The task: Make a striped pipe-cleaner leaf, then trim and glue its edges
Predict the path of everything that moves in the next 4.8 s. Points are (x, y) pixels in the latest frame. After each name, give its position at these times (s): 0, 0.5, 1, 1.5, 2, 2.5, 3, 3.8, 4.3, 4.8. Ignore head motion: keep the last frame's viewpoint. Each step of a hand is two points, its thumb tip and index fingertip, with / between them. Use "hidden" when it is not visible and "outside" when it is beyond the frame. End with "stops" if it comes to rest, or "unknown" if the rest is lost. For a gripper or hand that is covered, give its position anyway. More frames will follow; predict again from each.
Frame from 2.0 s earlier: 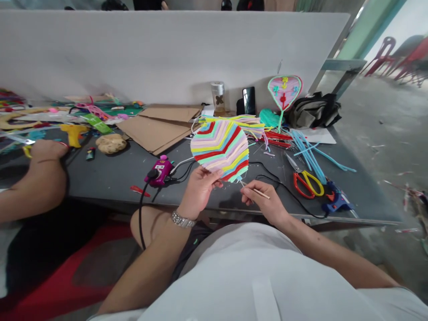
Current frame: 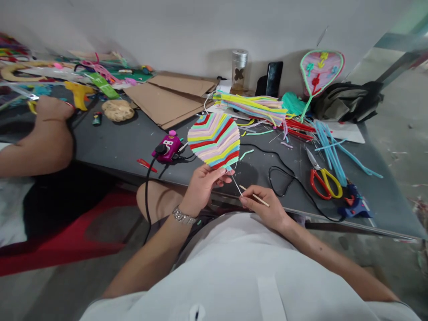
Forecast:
striped pipe-cleaner leaf: (215, 141) (199, 135) (206, 141) (212, 144) (221, 140) (221, 146) (228, 151) (232, 151) (229, 151) (227, 154)
small wooden stick: (255, 196) (260, 203) (265, 183) (251, 164) stops
left hand: (228, 169)/(229, 171) (217, 162)/(217, 164) (220, 168)/(221, 170) (224, 171)/(223, 172) (228, 166)/(227, 168) (231, 170)/(230, 173) (234, 182)/(233, 181) (239, 180)/(238, 181) (236, 178)/(233, 181) (237, 177)/(239, 174)
right hand: (240, 199)/(243, 203) (253, 203)/(257, 214) (258, 183)/(257, 187) (261, 175)/(251, 166) (231, 160)/(237, 167) (235, 168)/(239, 175) (244, 175)/(248, 180) (239, 184)/(241, 183) stops

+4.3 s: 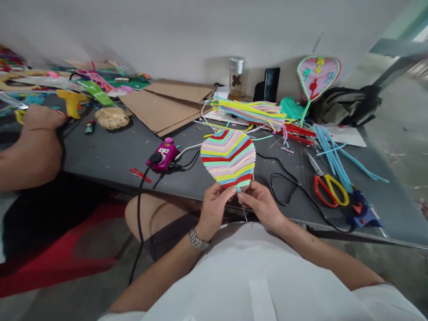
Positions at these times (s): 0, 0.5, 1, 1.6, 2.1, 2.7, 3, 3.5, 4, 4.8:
striped pipe-cleaner leaf: (229, 158) (226, 161) (208, 188) (223, 181) (212, 174) (214, 179) (215, 180) (215, 180) (215, 180) (218, 182)
scissors with red and yellow handles: (326, 184) (326, 184) (326, 184) (326, 184) (326, 182) (339, 180) (296, 191) (271, 191) (268, 192) (277, 192)
left hand: (236, 188)/(233, 191) (238, 187)/(239, 183) (194, 168)/(212, 171) (224, 173)/(227, 167) (232, 189)/(233, 183) (234, 175)/(236, 177) (237, 176)/(236, 179) (234, 173)/(236, 176) (235, 172)/(234, 178) (224, 157)/(226, 159)
right hand: (237, 194)/(240, 193) (238, 196)/(242, 195) (256, 190)/(249, 193) (246, 179)/(243, 184) (335, 197)/(341, 195) (332, 196)/(337, 193) (300, 205)/(304, 197) (275, 199)/(288, 201) (272, 199)/(284, 202) (280, 201)/(294, 207)

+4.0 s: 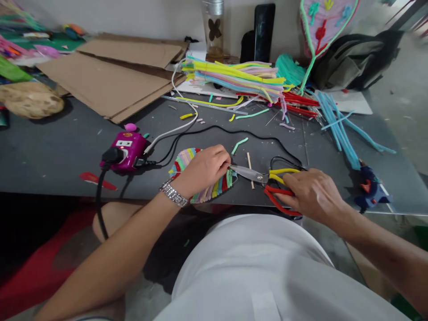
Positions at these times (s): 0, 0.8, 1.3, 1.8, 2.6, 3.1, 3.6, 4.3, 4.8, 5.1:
striped pipe-cleaner leaf: (203, 177) (207, 179) (205, 180) (204, 178) (203, 179) (205, 178) (200, 169) (203, 167) (202, 168) (207, 178)
scissors with red and yellow handles: (270, 181) (282, 181) (287, 182) (279, 184) (270, 180) (289, 182) (281, 198) (271, 199) (271, 200) (293, 184)
left hand: (228, 162)/(227, 169) (211, 145)/(213, 147) (228, 168)/(223, 172) (231, 164)/(231, 169) (228, 164)/(229, 168) (200, 148)/(197, 144) (228, 180)/(230, 175) (227, 181)/(223, 184) (226, 181)/(222, 184) (210, 181)/(206, 180)
right hand: (275, 189)/(289, 191) (286, 192)/(301, 196) (292, 192)/(304, 191) (283, 193)/(296, 192) (281, 190)/(286, 185) (293, 194)/(306, 198) (282, 222)/(295, 204) (277, 206)/(286, 201) (279, 206)/(286, 205) (292, 199)/(303, 194)

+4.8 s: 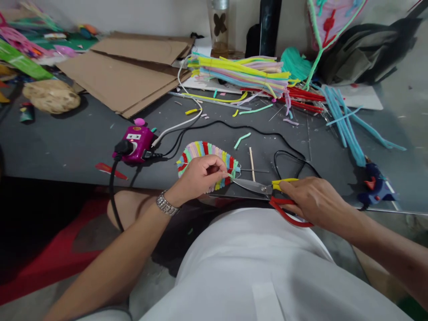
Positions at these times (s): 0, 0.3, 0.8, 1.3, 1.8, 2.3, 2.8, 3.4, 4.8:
striped pipe-cleaner leaf: (205, 160) (209, 168) (209, 168) (204, 163) (203, 168) (200, 170) (193, 177) (174, 160) (195, 138)
scissors with red and yellow handles: (272, 193) (293, 178) (297, 182) (288, 180) (281, 168) (270, 146) (271, 157) stops
left hand: (228, 174)/(224, 176) (212, 171)/(208, 171) (216, 194)/(221, 194) (238, 170)/(236, 174) (230, 190)/(234, 190) (215, 191)/(220, 201) (208, 196)/(210, 203) (224, 198)/(226, 197) (222, 184)/(218, 185)
right hand: (279, 200)/(287, 199) (292, 193)/(304, 188) (297, 194)/(307, 188) (287, 193)/(300, 189) (280, 180)/(293, 179) (269, 154)/(281, 152) (236, 198)/(241, 202) (228, 200)/(227, 207) (283, 162)/(280, 159)

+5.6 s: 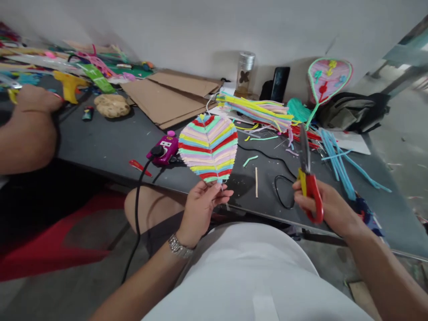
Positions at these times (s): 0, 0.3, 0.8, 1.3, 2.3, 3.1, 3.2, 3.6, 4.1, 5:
striped pipe-cleaner leaf: (208, 148) (222, 151) (230, 152) (230, 152) (226, 152) (227, 152) (228, 153) (226, 154) (231, 155) (222, 149)
scissors with red and yellow handles: (308, 177) (276, 220) (273, 215) (270, 216) (268, 217) (266, 218) (266, 219) (264, 220) (264, 223) (266, 215)
left hand: (224, 183)/(219, 185) (233, 186)/(229, 189) (237, 189)/(234, 192) (236, 189)/(235, 193) (234, 187)/(232, 191) (232, 188)/(231, 193) (232, 188)/(231, 193) (231, 188)/(230, 194) (230, 190)/(230, 195) (229, 185)/(228, 191)
right hand: (292, 198)/(292, 189) (277, 235)/(286, 233) (274, 226)/(285, 227) (271, 229)/(281, 229) (269, 230)/(276, 221) (268, 232)/(274, 229) (267, 232)/(274, 231) (264, 233)/(271, 230) (261, 236)/(276, 241) (266, 228)/(276, 227)

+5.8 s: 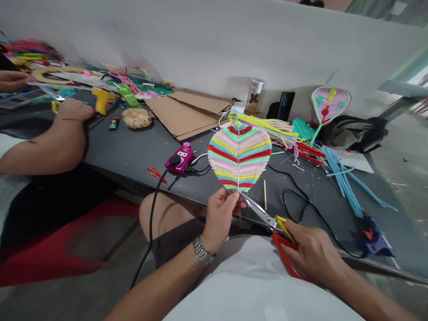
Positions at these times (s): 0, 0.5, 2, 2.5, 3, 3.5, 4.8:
striped pipe-cleaner leaf: (239, 157) (251, 155) (233, 149) (230, 152) (220, 161) (217, 169) (215, 166)
scissors with red and yellow handles: (276, 226) (285, 224) (279, 220) (281, 219) (279, 220) (277, 223) (284, 222)
left hand: (241, 192)/(240, 199) (244, 195)/(243, 201) (242, 187)/(240, 193) (244, 190)/(241, 193) (243, 189)/(245, 202) (237, 190)/(238, 206) (234, 189)/(238, 210)
right hand: (277, 239)/(287, 244) (290, 238)/(300, 243) (283, 230)/(292, 236) (282, 230)/(295, 234) (285, 228)/(294, 234) (284, 230)/(291, 237) (283, 234)/(300, 235)

